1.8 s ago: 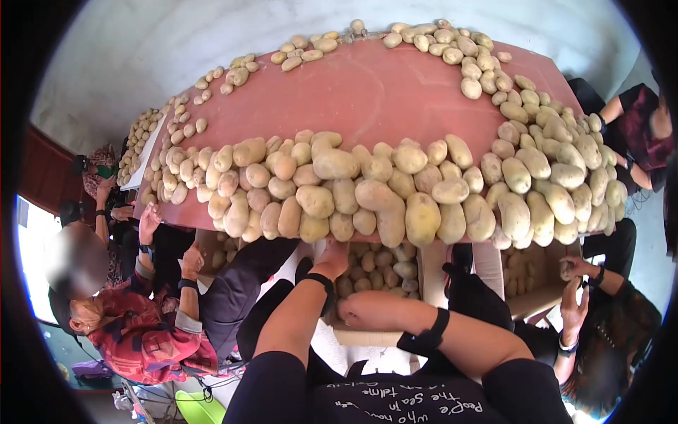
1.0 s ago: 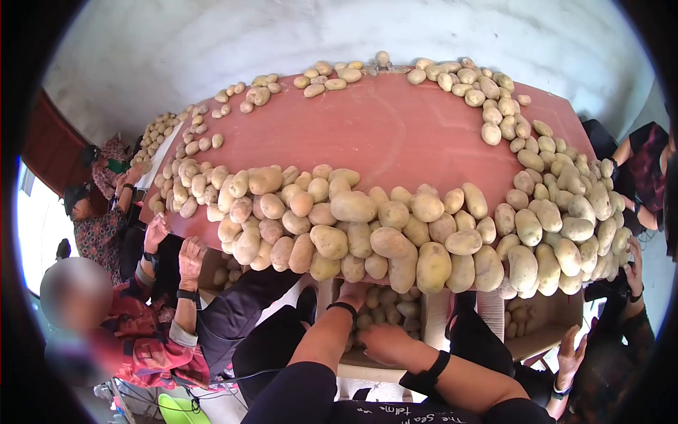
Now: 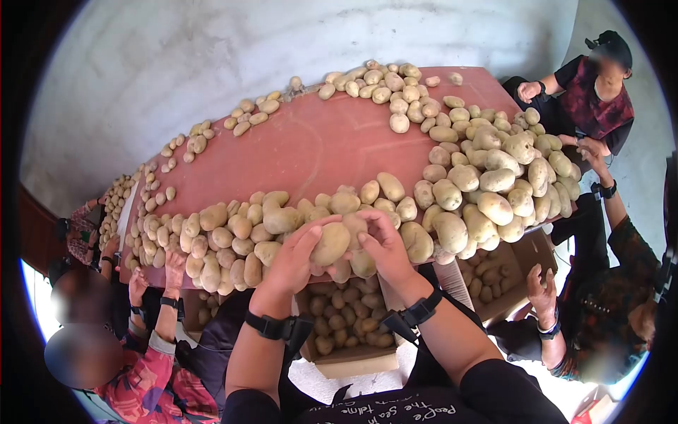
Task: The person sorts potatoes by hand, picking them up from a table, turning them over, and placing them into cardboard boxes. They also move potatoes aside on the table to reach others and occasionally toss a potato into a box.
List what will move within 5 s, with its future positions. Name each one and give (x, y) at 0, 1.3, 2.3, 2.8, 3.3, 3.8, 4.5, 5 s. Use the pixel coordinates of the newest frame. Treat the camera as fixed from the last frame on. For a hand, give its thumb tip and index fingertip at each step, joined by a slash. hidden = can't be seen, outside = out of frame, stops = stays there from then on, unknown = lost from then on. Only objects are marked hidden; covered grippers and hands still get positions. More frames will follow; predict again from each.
oval yellowish potato: (331, 243) (344, 227) stops
small pinkish potato: (355, 228) (421, 217) stops
plump tan potato: hidden hidden hidden hidden (347, 238) (372, 204) stops
long tan potato: hidden hidden hidden hidden (321, 273) (335, 245) (398, 221) (417, 188)
left hand: (318, 227)/(338, 221) (318, 315)/(321, 304) (338, 315)/(336, 302) (341, 318)/(341, 308) (316, 286)/(310, 256) (339, 258)/(326, 229) (389, 243)/(378, 217) (396, 237)/(398, 222)
right hand: (357, 236)/(358, 216) (365, 259)/(355, 255) (325, 285)/(314, 284) (321, 306)/(314, 300) (344, 252)/(345, 218) (373, 217)/(376, 192) (404, 232)/(403, 204) (415, 204)/(427, 183)

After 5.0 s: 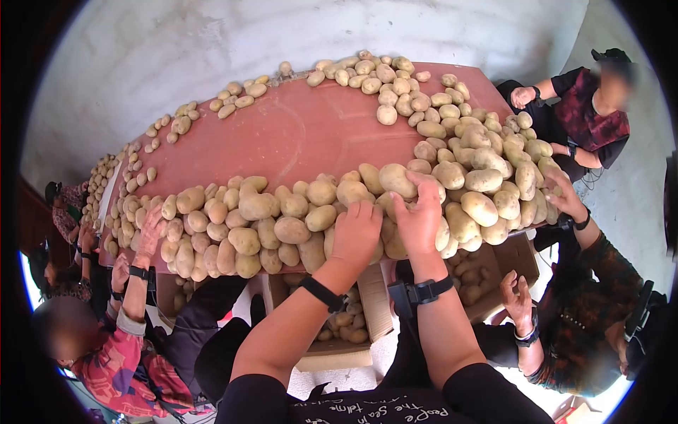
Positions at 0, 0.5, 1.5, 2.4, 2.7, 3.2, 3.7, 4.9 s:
long tan potato: (398, 180) (372, 182) stops
round pale potato: hidden hidden hidden (305, 304) (190, 247) (198, 239) stops
left hand: (372, 230)/(375, 214) (365, 251)/(370, 242) (314, 302)/(316, 289) (309, 315)/(298, 293) (198, 248)/(183, 247) (233, 272)/(232, 265) (319, 292)/(315, 282) (200, 220)/(191, 195)
right hand: (394, 197)/(409, 175) (383, 197)/(384, 185) (369, 206)/(369, 193) (311, 259)/(301, 252) (314, 254)/(302, 248) (340, 237)/(328, 230) (333, 252)/(320, 248) (323, 240)/(313, 234)

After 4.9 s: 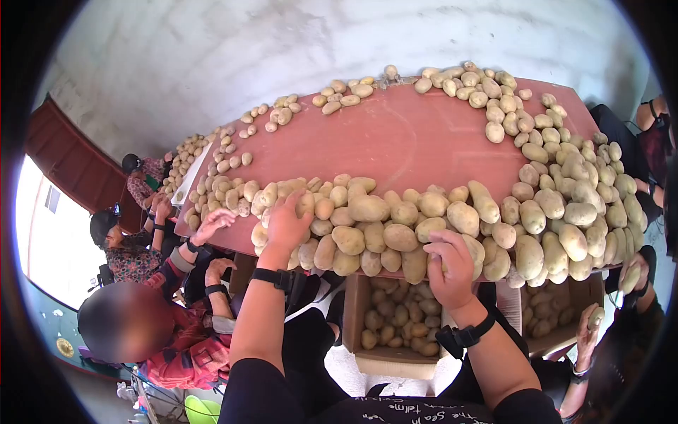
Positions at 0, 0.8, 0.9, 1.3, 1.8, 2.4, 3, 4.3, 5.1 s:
round brownish potato: hidden hidden hidden hidden (398, 310) (324, 230) (338, 215) stops
left hand: (305, 213)/(298, 188) (380, 313)/(385, 304) (379, 310)/(383, 301) (384, 312)/(388, 303) (399, 308)/(401, 300) (326, 235)/(317, 220) (242, 204)/(248, 206) (405, 310)/(404, 301) (377, 298)/(411, 297)
right hand: (438, 255)/(432, 249) (440, 262)/(433, 256) (436, 264)/(428, 257) (424, 269)/(417, 262) (392, 302)/(383, 294) (370, 291)/(360, 258) (373, 286)/(363, 264) (386, 300)/(379, 295) (421, 295)/(408, 255)

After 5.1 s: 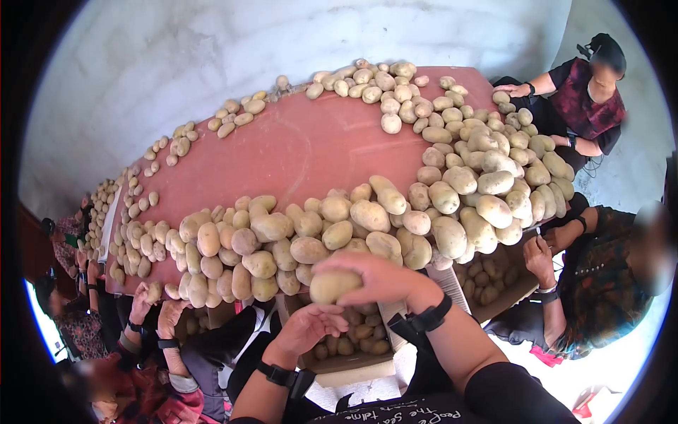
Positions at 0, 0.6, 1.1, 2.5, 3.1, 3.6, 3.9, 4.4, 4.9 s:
large yellowish potato: (335, 285) (400, 219) (337, 280) (385, 235) (401, 225) stops
large oblong potato: hidden hidden hidden hidden hidden hidden hidden (320, 334) (418, 207)
left hand: (302, 317)/(338, 307) (346, 334)/(345, 320) (202, 308)/(229, 315) (179, 304)/(192, 286) (170, 302)/(176, 281) (175, 296)/(184, 281) (181, 301)/(191, 284) (182, 303)/(191, 282) (185, 301)/(191, 274)
right hand: (343, 304)/(317, 268) (407, 199)/(408, 187) (327, 346)/(320, 342) (375, 248)/(390, 220) (326, 323)/(321, 317) (334, 277)/(335, 267) (337, 274)/(338, 263) (342, 339)/(331, 316) (425, 229)/(427, 198)

